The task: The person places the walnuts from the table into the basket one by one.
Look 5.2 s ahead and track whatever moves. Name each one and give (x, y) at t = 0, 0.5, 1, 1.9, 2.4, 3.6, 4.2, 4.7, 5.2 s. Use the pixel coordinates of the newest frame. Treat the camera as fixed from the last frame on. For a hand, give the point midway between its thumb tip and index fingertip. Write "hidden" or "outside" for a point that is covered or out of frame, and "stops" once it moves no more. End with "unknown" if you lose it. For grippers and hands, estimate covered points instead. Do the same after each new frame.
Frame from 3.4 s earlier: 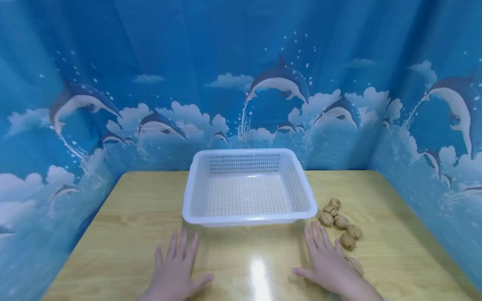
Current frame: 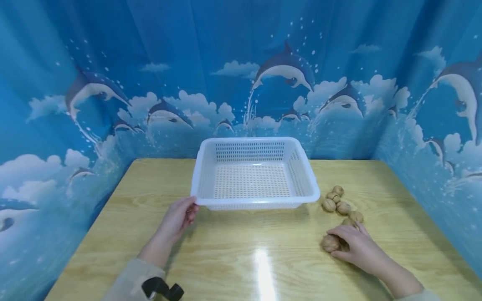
large brown walnut: (330, 242) (327, 236) (327, 230) (325, 216) (317, 203) (301, 183) (287, 165) (283, 157) (276, 150)
right hand: (329, 245) (327, 238) (327, 233) (325, 217) (318, 204) (300, 182) (287, 164) (281, 155) (274, 149)

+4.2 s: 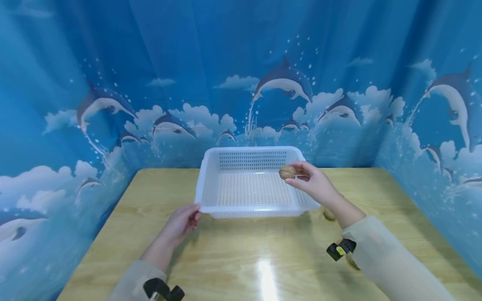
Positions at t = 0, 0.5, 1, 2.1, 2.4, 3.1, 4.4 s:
large brown walnut: (287, 172) (283, 164) (276, 157) (261, 143) (257, 138) (240, 147) (224, 172)
right hand: (287, 171) (282, 163) (275, 157) (261, 143) (257, 139) (239, 149) (224, 175)

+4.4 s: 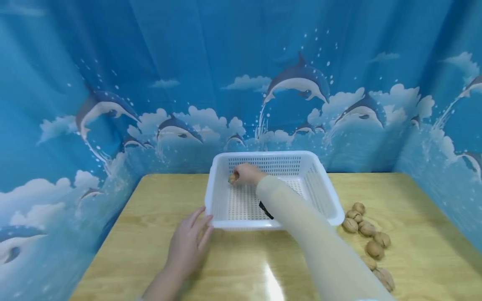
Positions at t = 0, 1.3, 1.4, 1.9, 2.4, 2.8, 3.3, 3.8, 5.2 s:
small pale walnut: (350, 225) (350, 225) (350, 225) (350, 225) (350, 225) (350, 225) (350, 225) (350, 225) (355, 213)
left hand: (212, 223) (218, 236) stops
right hand: (232, 182) (272, 175) (280, 178) (301, 179) (332, 184) (358, 199) (367, 216) (355, 222) (353, 211)

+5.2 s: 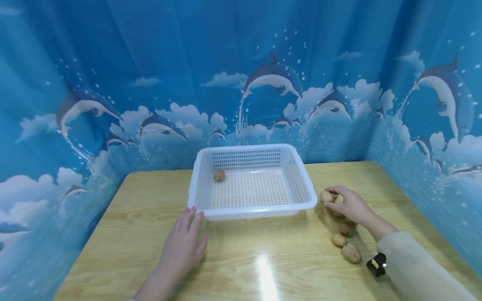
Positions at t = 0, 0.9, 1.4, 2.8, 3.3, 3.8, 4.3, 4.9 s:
small pale walnut: (327, 197) (326, 190) (318, 185) (294, 172) (281, 154) (264, 142) (246, 142) (241, 151)
right hand: (325, 196) (326, 189) (319, 184) (292, 172) (279, 153) (262, 141) (244, 142) (239, 151)

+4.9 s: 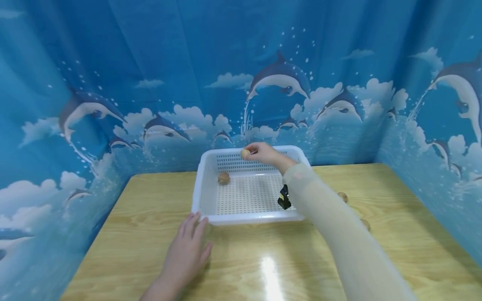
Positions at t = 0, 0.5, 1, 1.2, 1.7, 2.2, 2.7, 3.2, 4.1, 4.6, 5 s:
small pale walnut: (246, 154) (241, 168) (240, 173) (238, 175) (235, 179) stops
right hand: (244, 154) (240, 167) (239, 174) (237, 177) (234, 176) (239, 158) (252, 150) (273, 157) (330, 179) (346, 197) (344, 199)

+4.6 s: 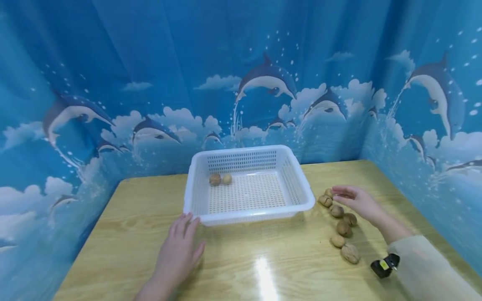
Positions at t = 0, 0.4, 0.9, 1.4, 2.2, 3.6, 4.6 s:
cracked walnut: (325, 201) (325, 201) (325, 201) (322, 196) (322, 179) (255, 152) (244, 159)
right hand: (333, 192) (331, 194) (327, 199) (324, 196) (326, 178) (256, 150) (245, 159)

